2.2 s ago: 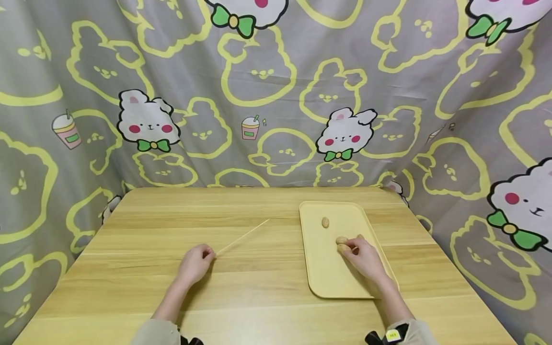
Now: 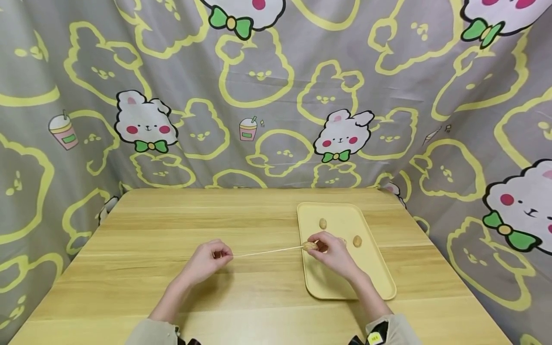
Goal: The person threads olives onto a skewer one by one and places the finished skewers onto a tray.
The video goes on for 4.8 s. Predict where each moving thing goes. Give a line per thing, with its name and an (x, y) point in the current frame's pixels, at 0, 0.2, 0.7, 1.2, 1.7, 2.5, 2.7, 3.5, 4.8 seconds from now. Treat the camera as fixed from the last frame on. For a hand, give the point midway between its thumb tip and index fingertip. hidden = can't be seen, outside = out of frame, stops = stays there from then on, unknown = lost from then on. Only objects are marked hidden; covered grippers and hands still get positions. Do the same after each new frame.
thin wooden skewer: (266, 252) (265, 252) (271, 253) (274, 250) (272, 249) (273, 243) (274, 244) (282, 245) (282, 245)
yellow-brown olive: (310, 246) (308, 247) (307, 249) (306, 245) (308, 244) (308, 239) (307, 240) (298, 244) (281, 246)
left hand: (231, 260) (232, 259) (239, 260) (242, 258) (237, 256) (235, 250) (238, 250) (245, 253) (246, 252)
right hand: (309, 249) (307, 250) (306, 251) (306, 248) (310, 247) (312, 241) (309, 242) (300, 247) (283, 248)

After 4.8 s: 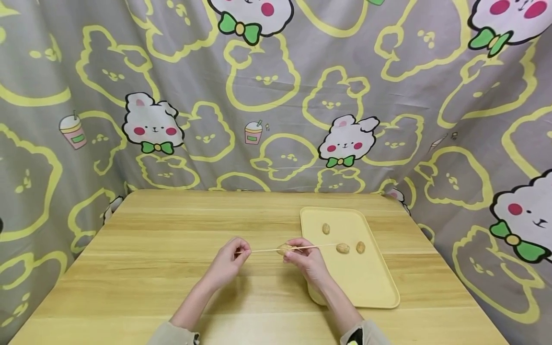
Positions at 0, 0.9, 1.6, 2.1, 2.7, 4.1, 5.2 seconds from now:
yellow-brown olive: (285, 250) (279, 252) (276, 254) (269, 249) (263, 249) stops
right hand: (287, 252) (281, 254) (277, 255) (290, 252) (335, 238) (337, 248) (329, 249)

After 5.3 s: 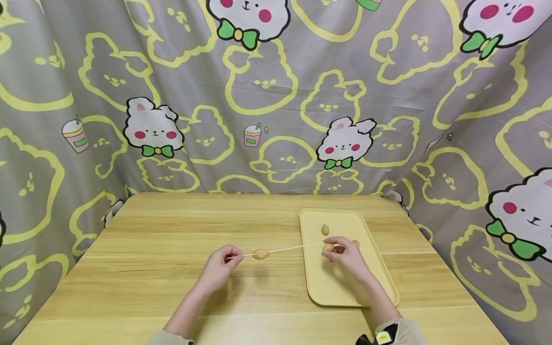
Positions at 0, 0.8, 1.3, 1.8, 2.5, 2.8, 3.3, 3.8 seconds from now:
yellow-brown olive: (329, 247) (322, 246) (322, 246) (324, 245) (320, 244) stops

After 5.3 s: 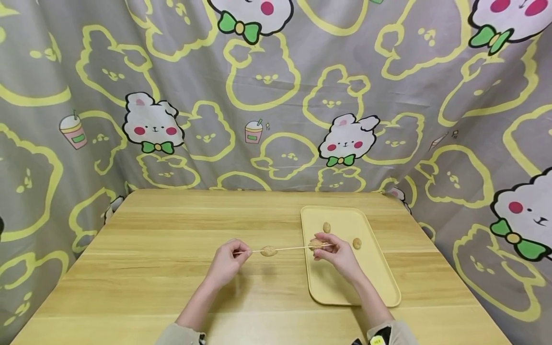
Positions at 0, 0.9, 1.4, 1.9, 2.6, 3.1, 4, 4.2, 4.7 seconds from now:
yellow-brown olive: (316, 244) (314, 241) (312, 240) (309, 242) (303, 243) (301, 244) (296, 247) stops
right hand: (316, 246) (318, 244) (316, 243) (312, 245) (307, 245) (304, 246) (299, 249) stops

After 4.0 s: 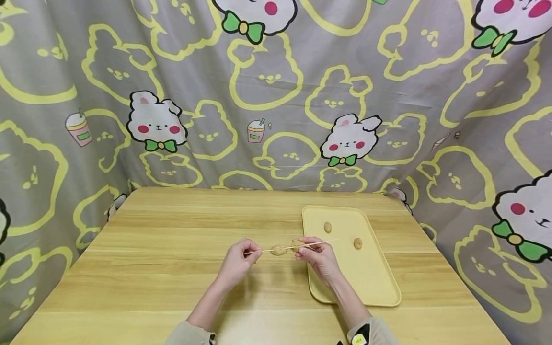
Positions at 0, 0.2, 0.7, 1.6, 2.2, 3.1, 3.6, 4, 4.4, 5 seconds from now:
yellow-brown olive: (358, 243) (358, 243) (358, 243) (358, 243) (358, 243) (358, 243) (358, 244) (358, 244) (354, 238) (342, 234)
right hand: (300, 248) (301, 249) (299, 248) (322, 240) (349, 231) (363, 236) (359, 243) (359, 242) (356, 237) (345, 235)

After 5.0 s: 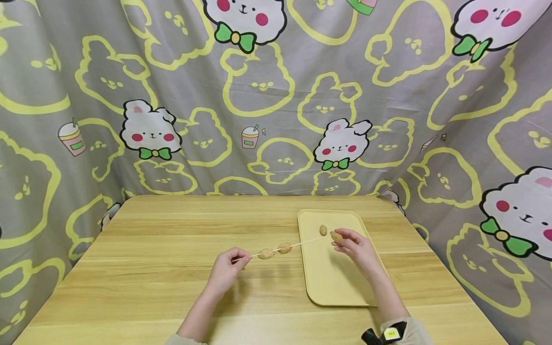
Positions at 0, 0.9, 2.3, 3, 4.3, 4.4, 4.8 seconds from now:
thin wooden skewer: (281, 249) (278, 250) (268, 252) (274, 250) (278, 251) stops
yellow-brown olive: (266, 253) (261, 254) (251, 257) (257, 254) (261, 254) stops
yellow-brown olive: (285, 248) (279, 249) (271, 251) (277, 249) (281, 249) stops
yellow-brown olive: (336, 236) (328, 238) (321, 241) (321, 241) (315, 242) stops
left hand: (249, 260) (244, 262) (232, 263) (240, 261) (243, 262) stops
right hand: (339, 237) (327, 240) (321, 245) (321, 243) (314, 245) stops

